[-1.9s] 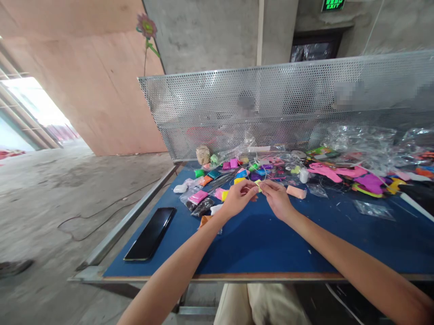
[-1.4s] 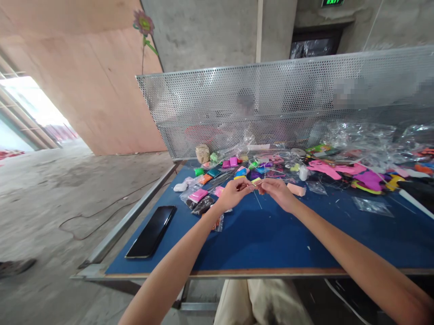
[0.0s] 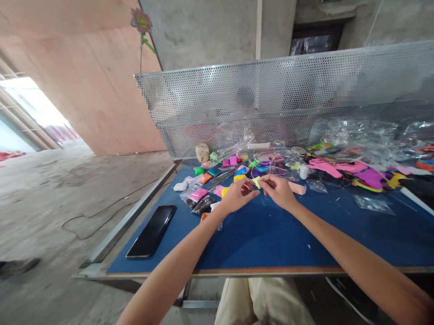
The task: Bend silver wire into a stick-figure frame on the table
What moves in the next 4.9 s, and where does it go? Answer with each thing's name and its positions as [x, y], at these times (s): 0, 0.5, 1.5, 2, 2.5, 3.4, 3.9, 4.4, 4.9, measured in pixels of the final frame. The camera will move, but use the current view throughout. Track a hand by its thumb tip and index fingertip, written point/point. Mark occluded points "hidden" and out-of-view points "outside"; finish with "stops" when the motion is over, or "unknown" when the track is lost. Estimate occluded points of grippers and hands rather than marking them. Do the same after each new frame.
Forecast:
left hand: [260, 193]/[256, 186] [255, 187]/[253, 186] [244, 182]/[248, 181] [251, 185]/[254, 188] [249, 183]/[252, 185] [253, 186]/[252, 183] [256, 190]/[253, 185] [258, 190]/[258, 189] [255, 187]/[256, 189]

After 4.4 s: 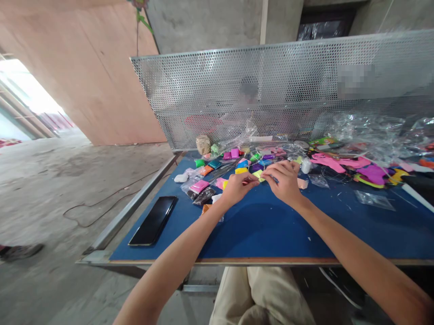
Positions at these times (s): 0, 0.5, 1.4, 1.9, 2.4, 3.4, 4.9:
left hand: [260, 183]/[259, 182] [257, 180]/[257, 182] [256, 183]/[258, 183] [256, 180]/[256, 182] [261, 189]/[262, 192] [262, 184]/[262, 184] [264, 187]/[261, 185]

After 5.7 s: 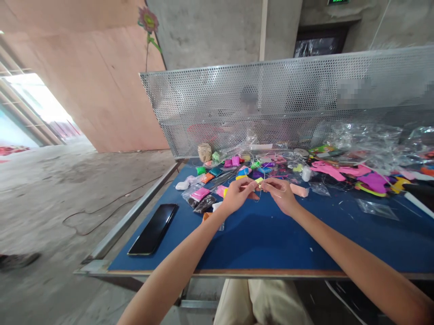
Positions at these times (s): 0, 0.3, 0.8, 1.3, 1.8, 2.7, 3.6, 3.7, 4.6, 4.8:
left hand: [258, 184]/[259, 188] [258, 185]/[257, 190] [261, 190]/[259, 194] [261, 191]/[261, 194] [259, 185]/[257, 190] [261, 186]/[262, 190] [266, 196]/[260, 192] [266, 197]/[260, 192] [268, 201]/[264, 190] [262, 190]/[258, 180]
right hand: [263, 185]/[261, 186] [264, 188]/[260, 186] [264, 196]/[262, 192] [264, 195]/[262, 194] [263, 188]/[262, 189] [263, 188]/[263, 189] [265, 191]/[263, 191] [265, 191]/[264, 192] [264, 189]/[264, 189] [268, 180]/[265, 177]

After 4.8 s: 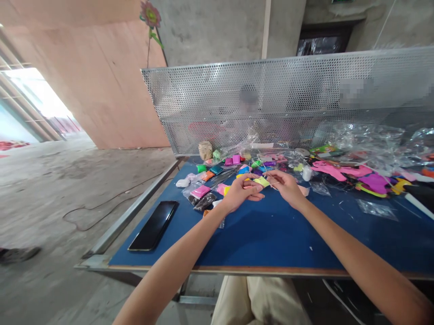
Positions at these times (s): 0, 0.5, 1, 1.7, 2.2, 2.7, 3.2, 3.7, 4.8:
thin silver wire: [262, 179] [261, 183] [260, 185] [265, 186] [268, 189] [268, 187] [267, 187] [271, 186] [268, 182]
left hand: [262, 189]/[259, 179] [255, 185]/[253, 179] [258, 189]/[256, 184] [261, 191]/[258, 192] [263, 198]/[260, 197] [261, 192]/[259, 193] [261, 191]/[259, 193] [263, 191]/[262, 194] [260, 185]/[260, 188]
right hand: [268, 178]/[265, 176] [265, 185]/[264, 184] [265, 186]/[263, 188] [268, 181]/[267, 177] [274, 173]/[269, 171] [277, 173]/[276, 171] [283, 171]/[273, 165] [267, 183]/[263, 180] [264, 190]/[258, 177]

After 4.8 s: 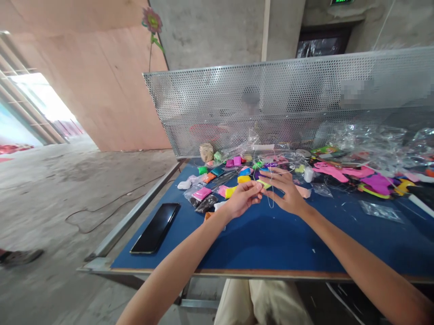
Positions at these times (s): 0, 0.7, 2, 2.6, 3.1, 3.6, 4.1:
left hand: [261, 187]/[262, 190] [266, 194]/[263, 193] [259, 182]/[257, 185] [262, 188]/[261, 189] [259, 184]/[259, 185] [267, 192]/[265, 194] [267, 194]/[264, 197]
right hand: [266, 192]/[259, 179] [269, 189]/[266, 186] [271, 184]/[264, 188] [262, 190]/[261, 191] [264, 186]/[263, 188] stops

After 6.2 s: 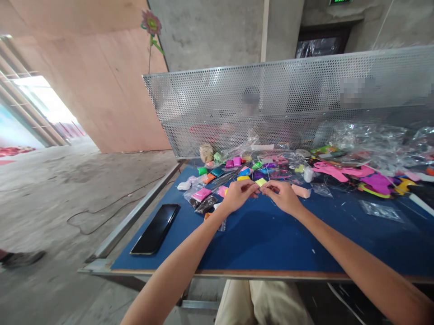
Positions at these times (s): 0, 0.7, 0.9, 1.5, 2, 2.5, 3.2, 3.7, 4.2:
left hand: [258, 185]/[260, 190] [258, 186]/[256, 193] [259, 187]/[256, 193] [256, 187]/[255, 182] [259, 194]/[266, 197] [261, 197]/[268, 197] [264, 198]/[265, 194] [262, 193]/[261, 187] [257, 187]/[255, 185]
right hand: [262, 188]/[262, 192] [260, 191]/[260, 192] [260, 191]/[263, 189] [267, 183]/[270, 182] [267, 182]/[265, 180] [266, 183]/[266, 179] [265, 184]/[263, 181] [263, 188]/[262, 184] [264, 186]/[261, 180]

